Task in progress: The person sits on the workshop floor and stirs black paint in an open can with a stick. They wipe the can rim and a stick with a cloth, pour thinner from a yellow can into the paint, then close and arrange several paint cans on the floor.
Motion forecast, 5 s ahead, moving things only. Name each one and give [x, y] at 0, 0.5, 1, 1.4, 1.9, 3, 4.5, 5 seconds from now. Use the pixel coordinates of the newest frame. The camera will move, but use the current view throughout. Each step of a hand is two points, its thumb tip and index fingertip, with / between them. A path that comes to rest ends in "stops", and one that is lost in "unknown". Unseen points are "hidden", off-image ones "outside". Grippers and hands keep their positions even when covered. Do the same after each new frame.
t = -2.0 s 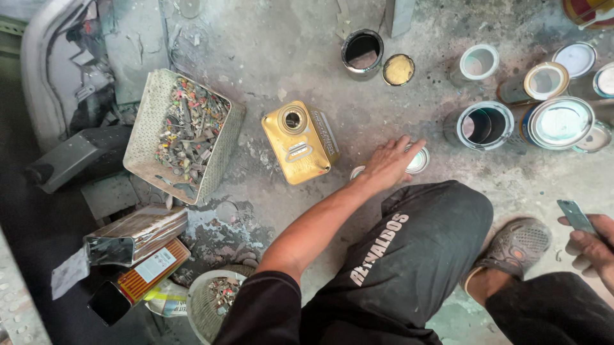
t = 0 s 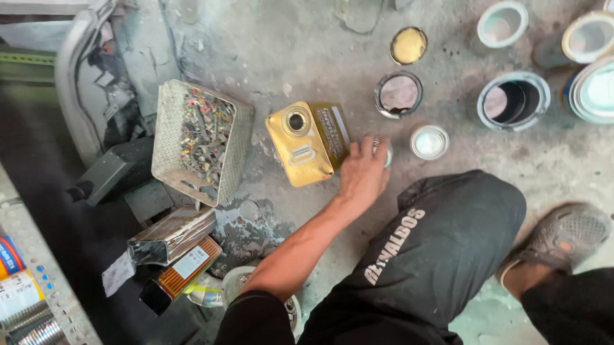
flat metal stirring stick: hidden outside outside outside outside [419, 91] [405, 92] [428, 88]
small yellow and blue can: [381, 153] [355, 26] [355, 38] stops
small round silver lid: [430, 143] [430, 143] [430, 143] [438, 143] [379, 175] [343, 183] stops
left hand: [385, 168]/[384, 134] [366, 29]/outside [433, 162]/[456, 124] [428, 155]/[437, 129] [383, 181]/[384, 156] [315, 116]/[286, 99] [318, 119]/[292, 103] [317, 121]/[292, 104]

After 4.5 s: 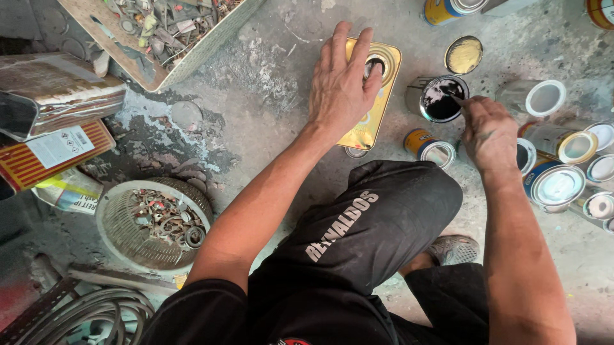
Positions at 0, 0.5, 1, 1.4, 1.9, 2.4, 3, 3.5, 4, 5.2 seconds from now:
flat metal stirring stick: [462, 103] [482, 112] [462, 112] [468, 112] [500, 119] [468, 104] [510, 124] [460, 110] [503, 124] [475, 114]
right hand: [467, 108]/[464, 102] [501, 103]/[495, 109] [476, 125]/[470, 115] [474, 102]/[470, 107] [541, 131]/[533, 134] [476, 100]/[471, 102] [556, 139]/[545, 141] [469, 97]/[463, 103] [537, 138]/[530, 139] [492, 122]/[490, 121]

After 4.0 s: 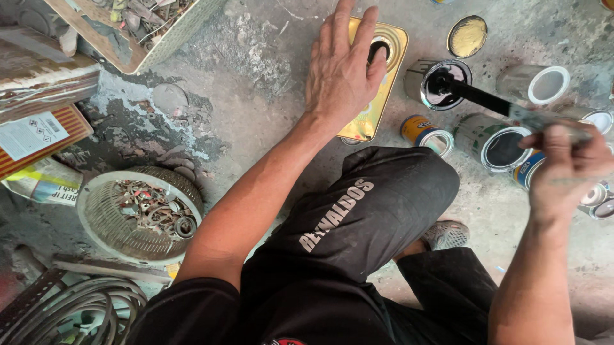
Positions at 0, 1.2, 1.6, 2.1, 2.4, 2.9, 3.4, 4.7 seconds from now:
flat metal stirring stick: [511, 110] [483, 99] [474, 104] [526, 114] [485, 109] [475, 102] [507, 114] [463, 91]
right hand: [546, 126]/[539, 127] [500, 108]/[499, 107] [481, 90]/[475, 95] [574, 132]/[564, 134] [495, 123]/[491, 116] [482, 90]/[476, 97] [535, 128]/[527, 129] [478, 107]/[469, 96]

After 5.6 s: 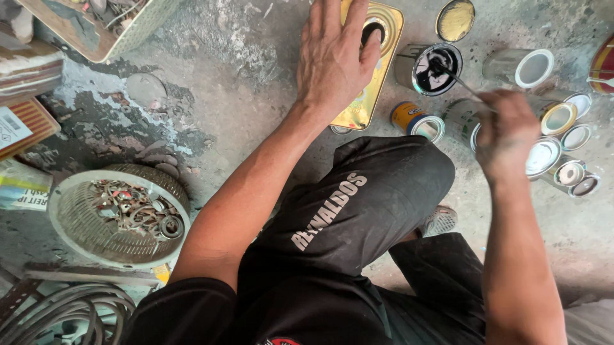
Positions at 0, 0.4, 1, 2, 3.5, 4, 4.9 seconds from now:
flat metal stirring stick: [470, 90] [463, 87] [457, 78] [474, 86] [465, 76] [457, 82] [454, 85]
small yellow and blue can: [417, 123] [417, 123] [417, 123] [417, 123] [425, 126] [441, 126] [430, 127]
left hand: [378, 35]/outside [375, 36]/outside [373, 36]/outside [374, 37]/outside [414, 143]/[421, 112] [421, 97]/[396, 37] [411, 140]/[419, 95]
right hand: [489, 108]/[485, 99] [466, 74]/[459, 80] [472, 93]/[466, 84] [490, 94]/[490, 92] [476, 83]/[474, 77] [459, 91]/[460, 87] [454, 93]/[456, 83]

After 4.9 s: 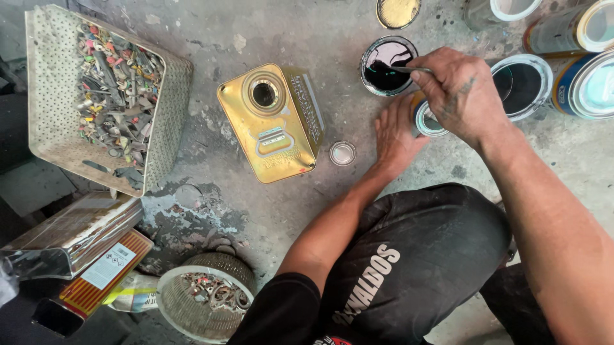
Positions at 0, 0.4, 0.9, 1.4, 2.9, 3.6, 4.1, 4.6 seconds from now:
flat metal stirring stick: [410, 69] [415, 66] [415, 66] [440, 87] [540, 151] [499, 140] stops
open can of black paint: [389, 67] [387, 69] [384, 68] [390, 89] [421, 129] [429, 131] [437, 138] [440, 141]
left hand: [431, 134]/[408, 88] [417, 88]/[349, 59] [411, 85]/[352, 40] [404, 108]/[357, 60] [397, 144]/[380, 88] [392, 143]/[387, 90] [394, 146]/[396, 97] [387, 152]/[400, 100]
right hand: [415, 77]/[412, 66] [425, 74]/[423, 65] [422, 75]/[422, 67] [452, 100]/[454, 84] [548, 170]/[558, 158] [501, 151]/[506, 147] [498, 152]/[503, 149] [497, 151]/[501, 150]

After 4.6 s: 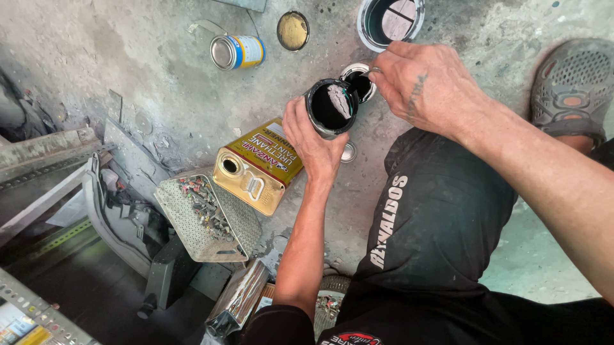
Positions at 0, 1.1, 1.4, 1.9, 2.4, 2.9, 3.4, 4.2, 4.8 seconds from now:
flat metal stirring stick: [371, 72] [366, 82] [381, 69] [396, 72] [402, 60] [352, 89] [354, 82] [350, 80] [343, 89]
open can of black paint: [331, 107] [299, 121] [296, 122] [309, 121] [300, 122] [292, 120] [279, 107] stops
left hand: [344, 131]/[303, 98] [334, 133]/[282, 112] [335, 135]/[282, 108] [344, 138]/[292, 102] [338, 134]/[283, 108] [334, 122]/[285, 112] [317, 98]/[274, 101] [369, 164]/[343, 151] [343, 180]/[328, 168]
right hand: [376, 78]/[385, 72] [384, 80]/[389, 72] [412, 45]/[414, 49] [434, 42]/[433, 47] [448, 27]/[446, 41] [362, 90]/[357, 83] [366, 79]/[368, 74] [376, 70]/[379, 62] [458, 0]/outside

